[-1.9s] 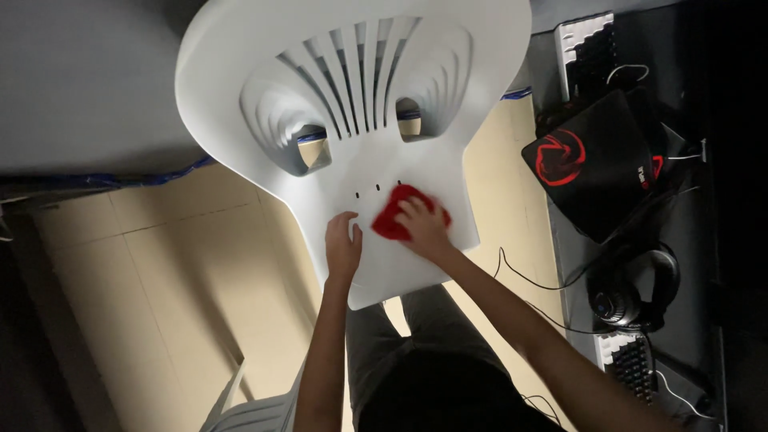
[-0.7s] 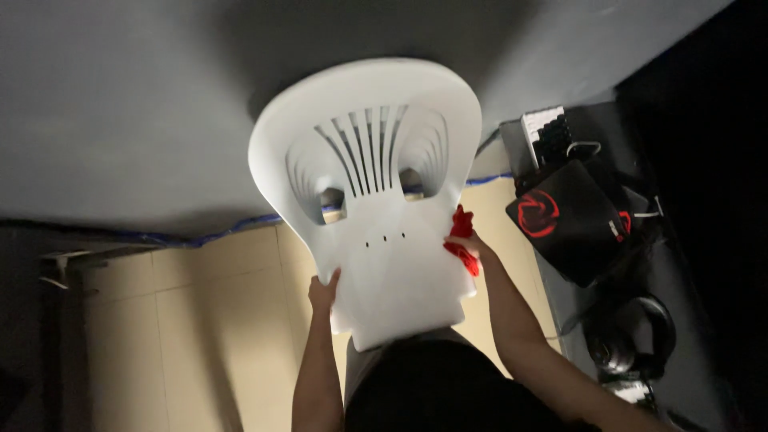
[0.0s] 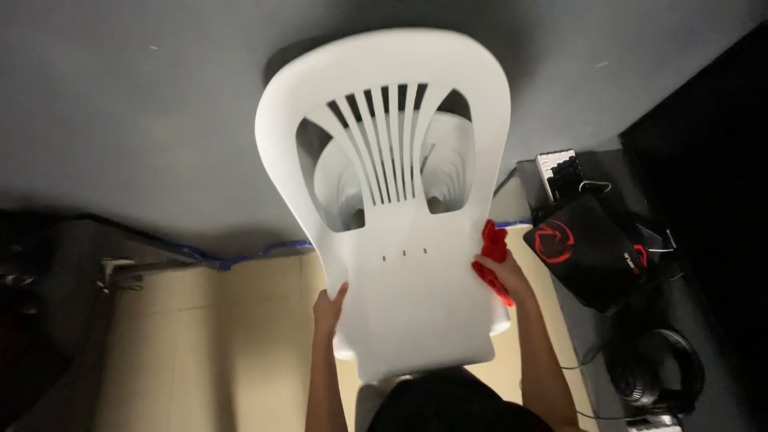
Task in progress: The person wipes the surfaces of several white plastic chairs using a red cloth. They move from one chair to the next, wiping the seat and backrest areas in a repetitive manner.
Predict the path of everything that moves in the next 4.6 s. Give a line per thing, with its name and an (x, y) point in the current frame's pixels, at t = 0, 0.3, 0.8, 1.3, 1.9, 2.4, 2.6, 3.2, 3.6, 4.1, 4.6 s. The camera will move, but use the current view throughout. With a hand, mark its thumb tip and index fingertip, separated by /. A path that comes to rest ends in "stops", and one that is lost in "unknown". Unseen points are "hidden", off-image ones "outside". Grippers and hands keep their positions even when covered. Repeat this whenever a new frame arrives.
red cloth: (493, 258) (483, 255) (437, 243) (394, 236) (264, 312) (227, 351) (252, 346) (257, 366) (220, 412) outside (330, 349)
white plastic chair: (401, 228) (380, 214) (322, 200) (271, 226) (166, 365) (190, 417) (214, 409) (230, 403) (205, 425) outside outside
left hand: (347, 284)/(335, 292) (314, 277)/(306, 283) (235, 279)/(231, 286) (190, 338)/(176, 338) outside outside outside outside outside outside (296, 371)/(291, 361)
right hand: (476, 259)/(487, 246) (467, 254)/(479, 232) (418, 246)/(434, 227) (374, 243)/(390, 213) (256, 334)/(252, 295) (231, 366)/(221, 349) (255, 358)/(249, 346) (256, 375)/(254, 351) (216, 425)/(215, 413) (204, 402)/(185, 423) (355, 333)/(330, 329)

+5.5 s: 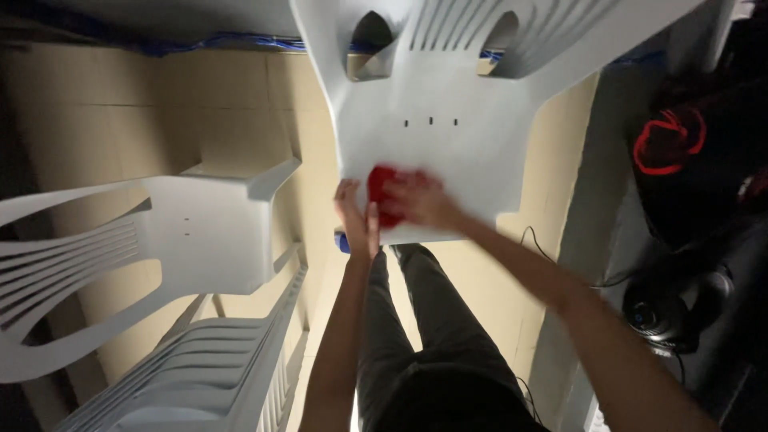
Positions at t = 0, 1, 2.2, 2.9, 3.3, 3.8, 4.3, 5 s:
red cloth: (391, 196) (437, 198) (353, 124) outside outside outside (478, 31) outside
left hand: (373, 202)/(356, 182) (436, 214)/(422, 185) (339, 149)/(313, 128) outside outside outside (462, 46)/outside outside
right hand: (404, 223)/(389, 203) (421, 228)/(420, 204) (339, 148)/(333, 116) outside outside outside (455, 57)/(447, 29) outside

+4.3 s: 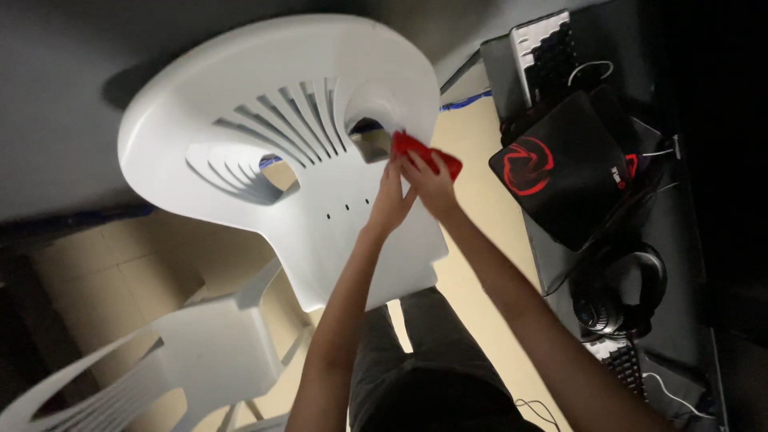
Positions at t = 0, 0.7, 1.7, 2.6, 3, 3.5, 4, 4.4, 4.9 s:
red cloth: (425, 157) (367, 105) (274, 162) (449, 211) (461, 221) (457, 232) (480, 243) (494, 253) (498, 283)
white plastic chair: (338, 182) (338, 182) (338, 182) (338, 182) (338, 182) (338, 182) (401, 219) (410, 218) (409, 244)
left hand: (415, 183)/(399, 153) (347, 172)/(328, 147) (297, 215)/(244, 214) (443, 258)/(429, 237) (452, 245)/(438, 226) (390, 274)/(372, 263) (374, 295)/(345, 302) (383, 286)/(353, 296) (370, 317)/(351, 318)
right hand: (414, 181)/(400, 164) (345, 153)/(326, 131) (279, 201)/(264, 204) (444, 228)/(433, 215) (455, 240)/(448, 221) (439, 240)/(461, 202) (468, 241)/(476, 214) (479, 249)/(474, 239) (486, 279)/(488, 260)

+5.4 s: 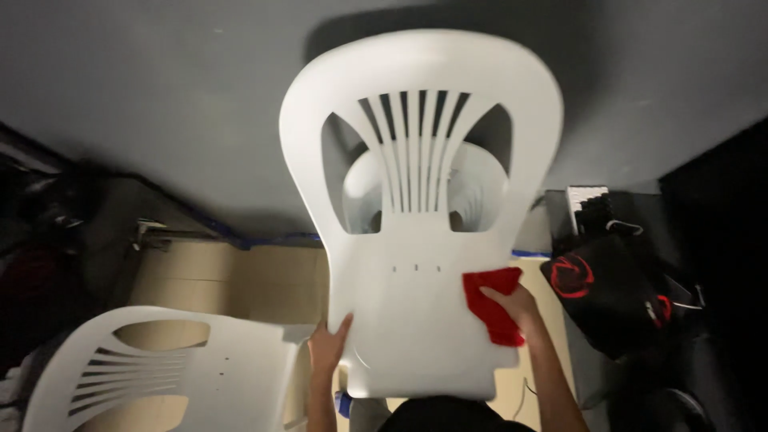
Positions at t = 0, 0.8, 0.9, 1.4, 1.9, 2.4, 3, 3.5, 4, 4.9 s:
red cloth: (493, 302) (436, 301) (424, 290) (358, 267) (206, 309) (170, 321) (180, 308) (185, 330) (190, 353) (273, 374)
white plastic chair: (415, 240) (339, 241) (327, 236) (250, 244) (89, 345) (89, 378) (106, 346) (115, 382) (134, 398) outside
left hand: (351, 316)/(331, 318) (252, 360)/(241, 366) (244, 358)/(231, 367) (184, 389)/(177, 404) outside outside outside outside outside (252, 367)/(248, 360)
right hand: (484, 290)/(486, 285) (426, 287)/(437, 277) (415, 278)/(424, 269) (347, 257)/(358, 247) (192, 310)/(198, 292) (163, 328)/(158, 313) (171, 310)/(175, 295) (177, 335)/(177, 320) (180, 365)/(180, 339) (277, 361)/(280, 349)

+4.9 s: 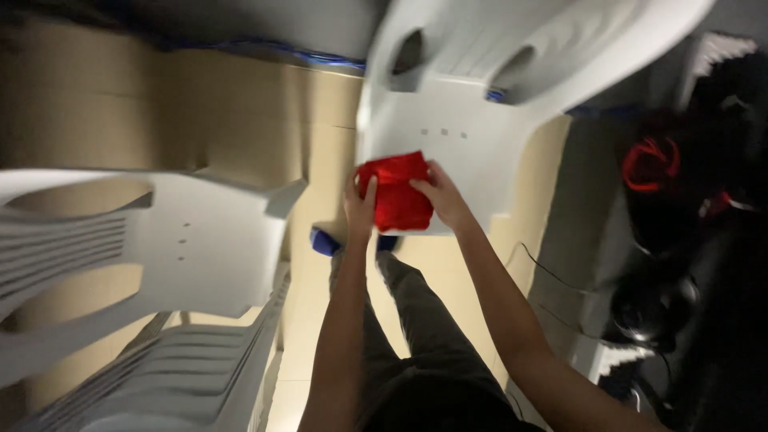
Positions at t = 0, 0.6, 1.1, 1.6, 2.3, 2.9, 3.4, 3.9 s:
red cloth: (397, 192) (432, 153) (420, 121) (472, 108) (488, 126) (515, 130) (452, 207) (391, 117)
left hand: (372, 178)/(362, 167) (385, 178)/(377, 165) (366, 177)/(373, 166) (420, 194)/(398, 168) (465, 208)/(453, 176) (485, 215)/(479, 182) (428, 206)/(414, 185) (375, 142)/(362, 115)
right hand: (411, 181)/(410, 168) (419, 171)/(425, 148) (390, 140)/(404, 105) (478, 113)/(465, 96) (457, 156)/(474, 120) (498, 158)/(505, 121) (431, 228)/(446, 195) (376, 126)/(406, 109)

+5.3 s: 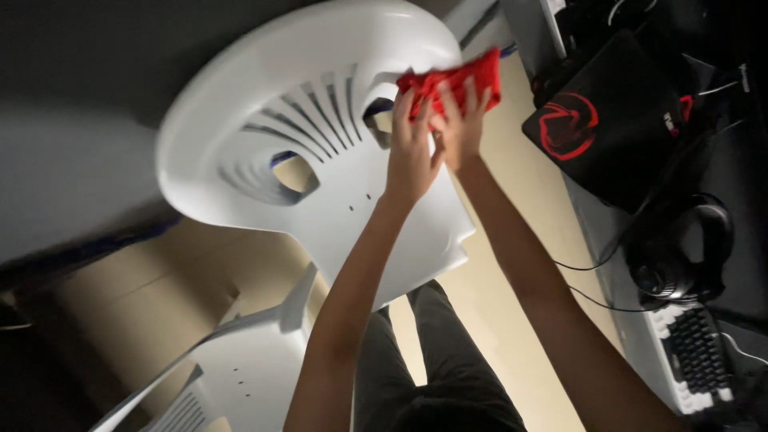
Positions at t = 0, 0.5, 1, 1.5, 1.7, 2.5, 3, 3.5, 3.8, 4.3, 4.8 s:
red cloth: (450, 86) (426, 149) (398, 69) (369, 147) (336, 128) (407, 179) (465, 199) (491, 188) (502, 187) (529, 203) (572, 254)
white plastic chair: (352, 175) (352, 175) (352, 175) (352, 175) (352, 175) (352, 175) (400, 186) (415, 179) (425, 180) (435, 194) (456, 249)
left hand: (441, 139)/(426, 98) (419, 178)/(405, 153) (394, 147)/(377, 113) (375, 195)/(358, 177) (353, 187)/(328, 164) (403, 212)/(387, 194) (382, 259)/(349, 268) (389, 254)/(365, 256) (397, 253)/(372, 255) (396, 268)/(378, 272) (382, 331)/(368, 318)
right hand: (422, 120)/(426, 103) (413, 176)/(407, 154) (370, 125)/(362, 96) (376, 164)/(344, 170) (338, 146)/(307, 156) (406, 211)/(387, 185) (453, 216)/(472, 175) (482, 190)/(478, 178) (492, 191)/(488, 179) (520, 209)/(517, 190) (569, 259)/(561, 234)

